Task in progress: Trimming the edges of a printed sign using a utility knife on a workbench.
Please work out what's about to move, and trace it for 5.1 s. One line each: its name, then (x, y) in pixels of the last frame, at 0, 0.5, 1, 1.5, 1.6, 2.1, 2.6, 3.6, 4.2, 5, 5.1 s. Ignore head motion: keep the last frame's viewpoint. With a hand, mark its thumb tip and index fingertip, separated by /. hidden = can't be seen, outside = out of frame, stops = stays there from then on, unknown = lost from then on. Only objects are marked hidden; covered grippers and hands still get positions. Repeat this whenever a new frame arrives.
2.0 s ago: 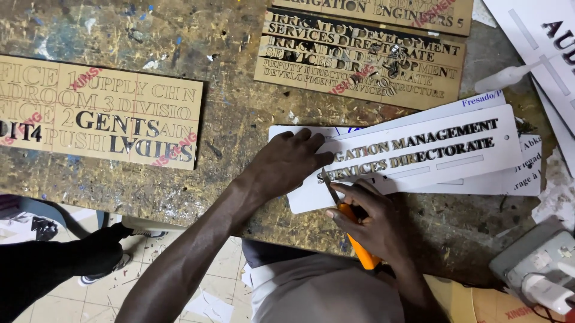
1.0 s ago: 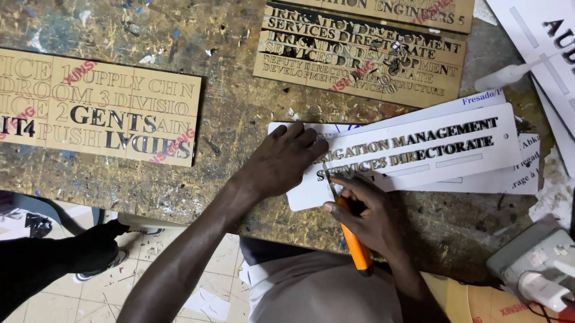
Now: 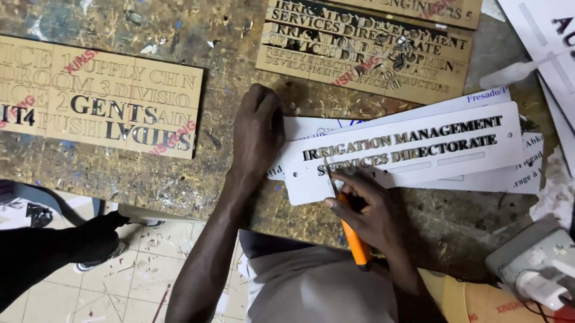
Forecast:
orange utility knife: (347, 220) (355, 201) (353, 198) (351, 200) (351, 201) (349, 203) (348, 204) (354, 198) (356, 199) (363, 198) (363, 197)
left hand: (280, 108)/(282, 112) (292, 113)/(302, 107) (294, 145)/(308, 139) (318, 171)/(324, 144) (318, 172)/(323, 144) (317, 172)/(323, 144) (317, 170)/(325, 158) (313, 167)/(327, 149) (318, 159)/(330, 155) (296, 144)/(310, 145) (294, 132)/(305, 127)
right hand: (330, 203)/(332, 178) (340, 202)/(335, 181) (337, 199)/(333, 172) (336, 199)/(332, 175) (336, 200)/(332, 175) (332, 202)/(330, 174) (333, 201)/(333, 175) (337, 196)/(342, 173) (339, 198)/(345, 174) (346, 199)/(350, 174) (347, 199)/(351, 174)

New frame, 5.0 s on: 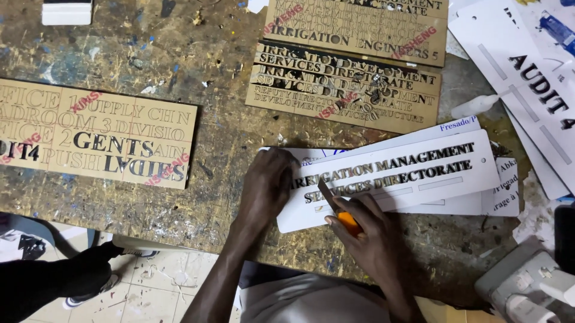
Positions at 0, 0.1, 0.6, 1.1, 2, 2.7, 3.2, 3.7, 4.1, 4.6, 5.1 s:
orange utility knife: (348, 222) (348, 221) (348, 221) (349, 222) (349, 219) (356, 227) (358, 224) (359, 224) (351, 229) (339, 243) (337, 239)
left hand: (283, 171)/(295, 172) (281, 160)/(291, 155) (299, 182)/(301, 176) (309, 182)/(308, 179) (301, 185)/(303, 184) (308, 179)/(309, 176) (308, 178)/(307, 167) (312, 186)/(307, 178) (302, 185)/(304, 179) stops
right hand: (331, 223)/(335, 199) (333, 224)/(336, 199) (331, 223)/(336, 198) (336, 224)/(336, 198) (334, 221)/(338, 197) (342, 219)/(344, 196) (342, 218)/(343, 194) (342, 217)/(345, 196) (331, 224)/(329, 192) (330, 216)/(327, 197) (331, 214)/(326, 198)

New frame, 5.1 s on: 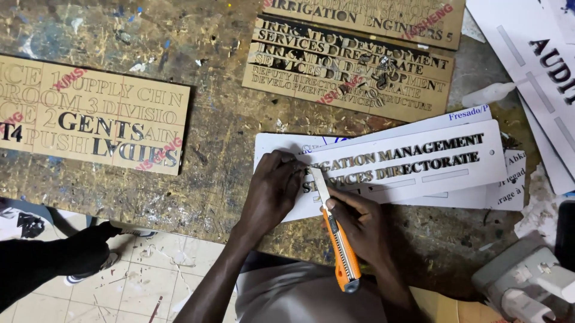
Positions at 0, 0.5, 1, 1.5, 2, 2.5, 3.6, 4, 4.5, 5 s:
orange utility knife: (334, 231) (337, 231) (335, 231) (340, 228) (347, 225) stops
left hand: (300, 174)/(305, 166) (300, 176)/(307, 167) (299, 180)/(309, 173) (298, 180)/(309, 174) (306, 177)/(309, 169) (305, 171)/(307, 168) (301, 173)/(305, 174) (307, 184)/(308, 172) (296, 155)/(298, 151) (273, 141)/(300, 118)
right hand: (330, 205)/(325, 188) (325, 206)/(321, 192) (324, 208)/(320, 192) (335, 203)/(327, 189) (347, 201)/(341, 183) stops

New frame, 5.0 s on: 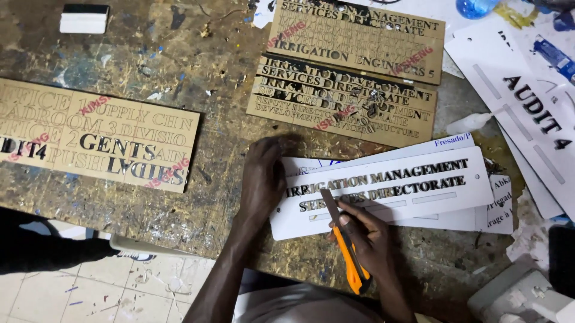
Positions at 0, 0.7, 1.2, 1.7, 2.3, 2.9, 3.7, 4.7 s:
orange utility knife: (344, 242) (341, 242) (346, 237) (348, 237) (347, 237) (333, 241) (323, 246) (310, 250)
left hand: (274, 162)/(297, 141) (321, 188)/(326, 171) (295, 187)/(301, 181) (300, 196)/(306, 191) (279, 151)/(285, 144) (303, 192)/(308, 179) (301, 204)/(304, 188) (298, 201)/(306, 194)
right hand: (342, 221)/(338, 203) (339, 217)/(335, 199) (346, 221)/(344, 199) (345, 219)/(344, 197) (346, 220)/(342, 200) (313, 238)/(318, 211) (305, 241)/(308, 211) (295, 233)/(301, 204)

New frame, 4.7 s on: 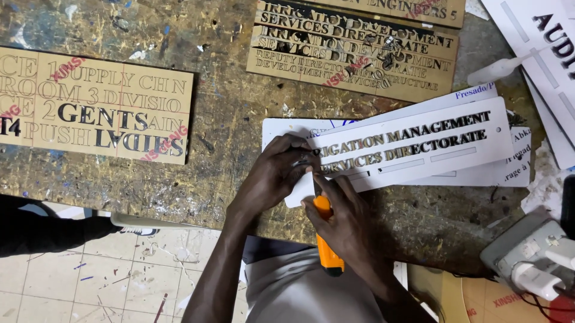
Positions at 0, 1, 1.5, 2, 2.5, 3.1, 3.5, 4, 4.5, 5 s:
orange utility knife: (323, 217) (319, 216) (316, 217) (315, 217) (316, 217) (316, 217) (316, 217) (347, 201) (352, 199) (352, 197)
right hand: (306, 200)/(312, 170) (302, 197)/(312, 172) (300, 197)/(312, 172) (300, 197)/(312, 172) (301, 197)/(313, 172) (302, 196)/(312, 173) (301, 197)/(312, 174) (340, 186)/(355, 163) stops

